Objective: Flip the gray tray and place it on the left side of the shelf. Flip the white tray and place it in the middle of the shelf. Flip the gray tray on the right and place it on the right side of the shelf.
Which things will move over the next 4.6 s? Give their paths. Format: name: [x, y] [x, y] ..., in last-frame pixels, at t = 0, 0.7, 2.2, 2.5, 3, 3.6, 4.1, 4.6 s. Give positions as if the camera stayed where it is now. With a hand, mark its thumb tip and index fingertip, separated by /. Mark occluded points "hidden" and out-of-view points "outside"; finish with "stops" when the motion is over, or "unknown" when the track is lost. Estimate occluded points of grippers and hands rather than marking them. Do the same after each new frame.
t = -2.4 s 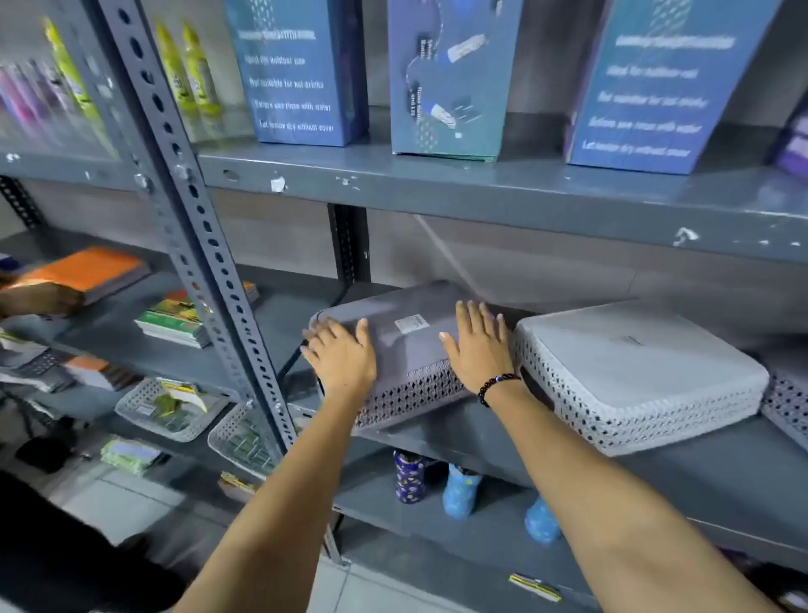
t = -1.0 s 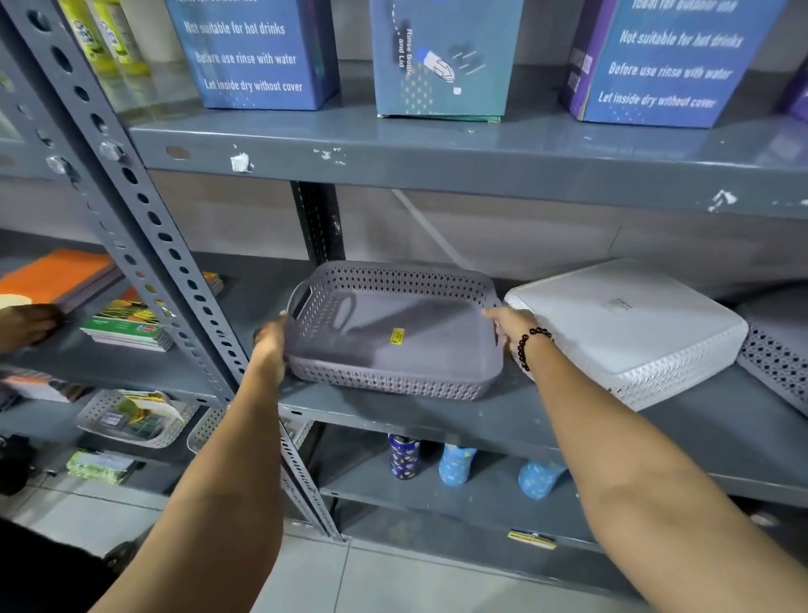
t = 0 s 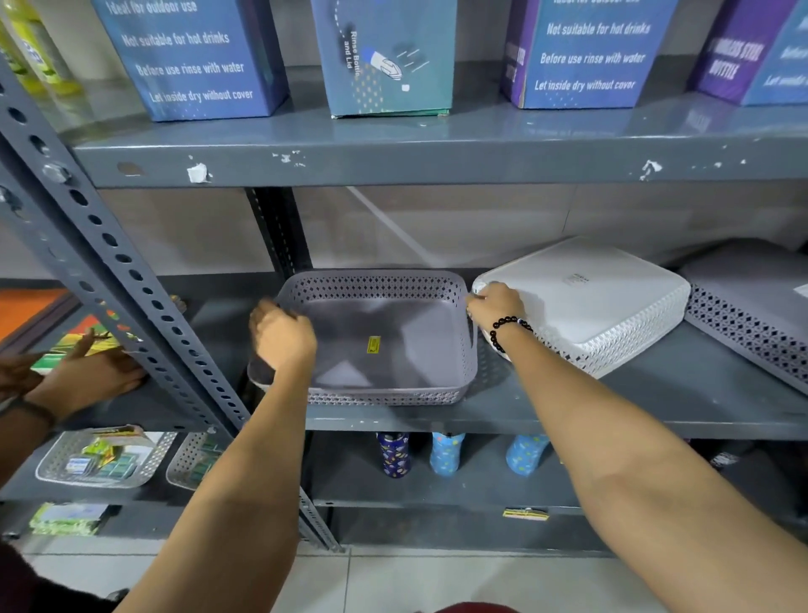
white perforated plastic tray: [586, 305] [581, 308] [600, 338] [598, 338] [593, 338] [585, 335] stops
gray perforated plastic tray: [757, 312] [757, 312] [757, 312] [757, 312] [757, 312] [757, 312] outside outside
left hand: [285, 319]/[269, 313] [521, 282]/[497, 279] [492, 351]/[493, 351] [490, 353]/[505, 355] [483, 352]/[485, 342] [657, 299]/[648, 286] [799, 241]/[753, 240] [737, 239]/[685, 252]
right hand: [474, 299]/[477, 310] [632, 268]/[629, 265] [706, 332]/[694, 342] [708, 331]/[694, 333] [704, 330]/[688, 335] outside outside outside

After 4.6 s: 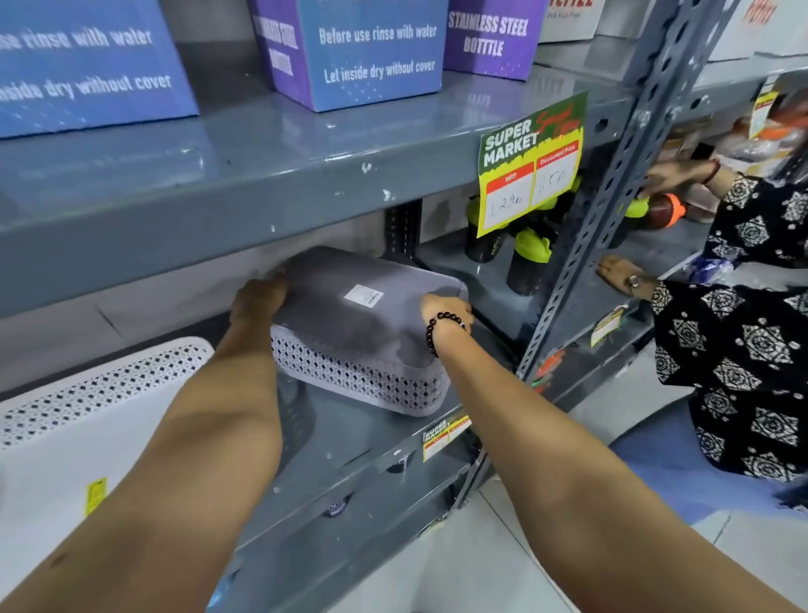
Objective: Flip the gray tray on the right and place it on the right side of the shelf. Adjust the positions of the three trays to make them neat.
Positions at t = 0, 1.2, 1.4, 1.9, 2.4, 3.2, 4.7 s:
white perforated plastic tray: [82, 468] [82, 468] [82, 468] [82, 468] [82, 468] [82, 468] [76, 499]
gray perforated plastic tray: [364, 324] [361, 346] [366, 356] [368, 357] [366, 355] [360, 359] [357, 360]
left hand: [282, 266]/[257, 287] [232, 369]/[239, 371] [237, 387]/[228, 386] [246, 377]/[230, 375] [234, 365]/[232, 363] outside outside
right hand: [432, 295]/[466, 304] [466, 305]/[473, 314] [480, 326]/[472, 320] [480, 327]/[477, 317] [480, 327]/[477, 322] [246, 378]/[273, 381] [231, 381]/[238, 372]

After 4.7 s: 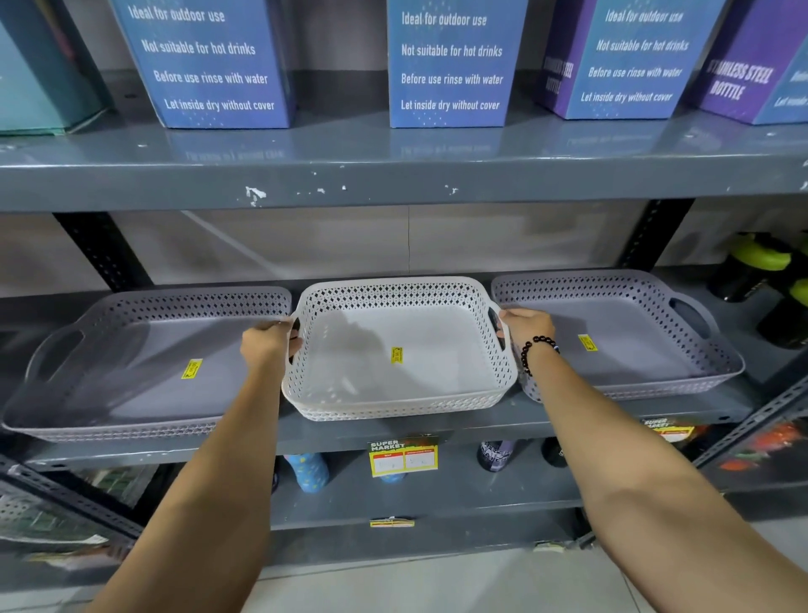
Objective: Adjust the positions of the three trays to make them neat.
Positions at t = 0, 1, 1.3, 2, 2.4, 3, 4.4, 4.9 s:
left hand: [288, 324]/[289, 325] [296, 337]/[284, 306] [296, 329]/[291, 305] [294, 320]/[296, 300] [293, 320]/[297, 303] [294, 320]/[296, 305] [289, 327]/[293, 309] [289, 328]/[292, 312]
right hand: [503, 314]/[503, 311] [498, 325]/[502, 294] [500, 327]/[501, 295] [504, 326]/[500, 294] [504, 325]/[500, 292] [505, 329]/[504, 295] stops

